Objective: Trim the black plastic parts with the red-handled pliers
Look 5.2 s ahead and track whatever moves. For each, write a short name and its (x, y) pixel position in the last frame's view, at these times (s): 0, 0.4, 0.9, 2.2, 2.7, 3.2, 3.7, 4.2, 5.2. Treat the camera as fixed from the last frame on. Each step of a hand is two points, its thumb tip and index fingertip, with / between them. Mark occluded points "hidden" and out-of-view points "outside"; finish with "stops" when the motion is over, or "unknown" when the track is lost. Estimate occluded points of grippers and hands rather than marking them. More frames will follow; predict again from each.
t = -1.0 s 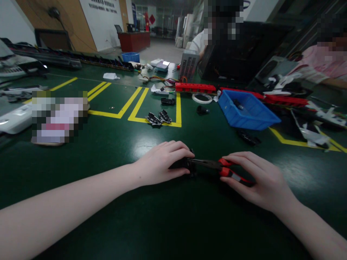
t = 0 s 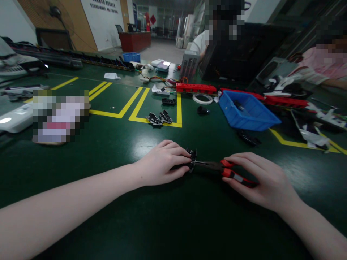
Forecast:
red-handled needle-nose pliers: (223, 169) (221, 170) (220, 171) (219, 169) (220, 169) (222, 167) (220, 168) (222, 164) (216, 166)
black plastic part: (191, 161) (189, 163) (190, 162) (190, 158) (191, 160) (192, 164) (192, 164) (190, 161) (190, 170)
left hand: (187, 168)/(194, 164) (185, 166)/(190, 166) (185, 169)/(189, 168) (184, 167)/(187, 167) (182, 163)/(185, 163) (183, 157)/(189, 158) (185, 163)/(196, 157) (186, 165)/(190, 153) (185, 160)/(187, 162)
right hand: (227, 176)/(225, 162) (226, 177)/(223, 162) (225, 178)/(221, 162) (225, 176)/(221, 159) (224, 175)/(222, 159) (226, 174)/(225, 157) (224, 175)/(223, 159) (226, 171)/(224, 155) (219, 174)/(217, 158)

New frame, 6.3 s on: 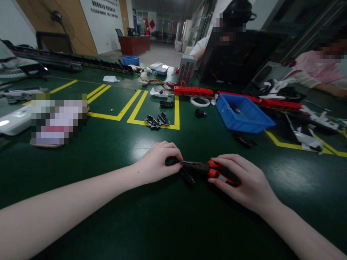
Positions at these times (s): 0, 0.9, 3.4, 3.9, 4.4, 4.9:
red-handled needle-nose pliers: (210, 169) (213, 170) (216, 170) (215, 170) (212, 170) (220, 170)
right hand: (212, 176)/(212, 161) (217, 177)/(215, 163) (220, 178)/(217, 162) (219, 178)/(217, 162) (216, 178)/(215, 160) (222, 177)/(221, 158)

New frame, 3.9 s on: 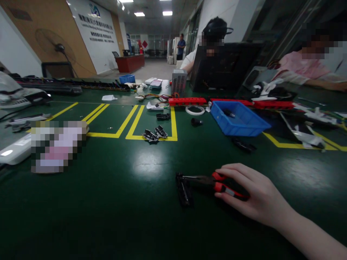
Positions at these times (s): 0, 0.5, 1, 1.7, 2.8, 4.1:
red-handled needle-nose pliers: (215, 182) (212, 182) (220, 181) (214, 180) (211, 169) (204, 160)
black plastic part: (184, 191) (184, 191) (184, 189) (185, 191) (178, 174) (176, 174)
right hand: (220, 190)/(216, 173) (217, 190)/(213, 171) (223, 188)/(219, 168) (217, 189)/(216, 168) (215, 176)/(210, 158) (198, 164)/(204, 159)

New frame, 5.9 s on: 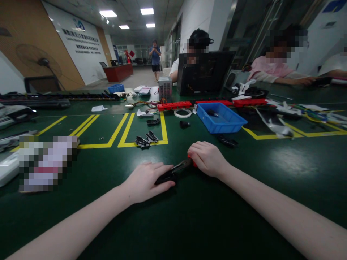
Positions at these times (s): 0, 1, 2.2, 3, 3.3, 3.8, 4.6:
red-handled needle-nose pliers: (190, 160) (189, 163) (185, 165) stops
right hand: (189, 151)/(191, 158) (187, 154)/(192, 161) (181, 159)/(191, 164) stops

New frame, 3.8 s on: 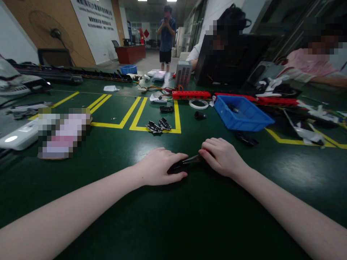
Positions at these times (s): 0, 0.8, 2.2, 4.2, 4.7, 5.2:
red-handled needle-nose pliers: (200, 155) (200, 156) (200, 155) (201, 144) (204, 149) (203, 149)
right hand: (199, 149)/(205, 156) (199, 149)/(206, 157) (199, 149)/(205, 155) (202, 138)/(206, 147) (203, 139)/(207, 146) (205, 139)/(207, 146)

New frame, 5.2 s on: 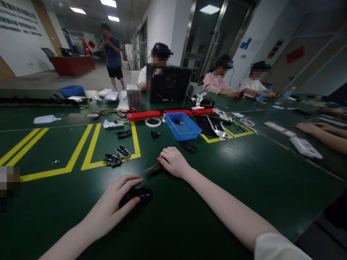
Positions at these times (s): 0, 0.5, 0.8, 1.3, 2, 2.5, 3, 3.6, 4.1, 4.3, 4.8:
red-handled needle-nose pliers: (159, 166) (160, 166) (159, 166) (158, 167) (169, 174) (159, 169) (158, 178) stops
black plastic part: (138, 196) (140, 197) (139, 197) (137, 197) (134, 196) (131, 190) (130, 193) (129, 191) (132, 190) (133, 190) (135, 190)
left hand: (138, 195)/(145, 180) (141, 200)/(147, 186) (142, 203)/(147, 186) (140, 203)/(147, 189) (138, 203)/(142, 188) (135, 194)/(140, 182) (135, 195)/(140, 185) (134, 192)/(139, 184) (134, 193)/(142, 183) stops
right hand: (158, 158)/(162, 162) (159, 158)/(162, 162) (158, 159)/(162, 162) (158, 160)/(161, 161) (166, 181)/(169, 169) (157, 180)/(163, 167) (158, 190)/(163, 172) (158, 188)/(163, 174) stops

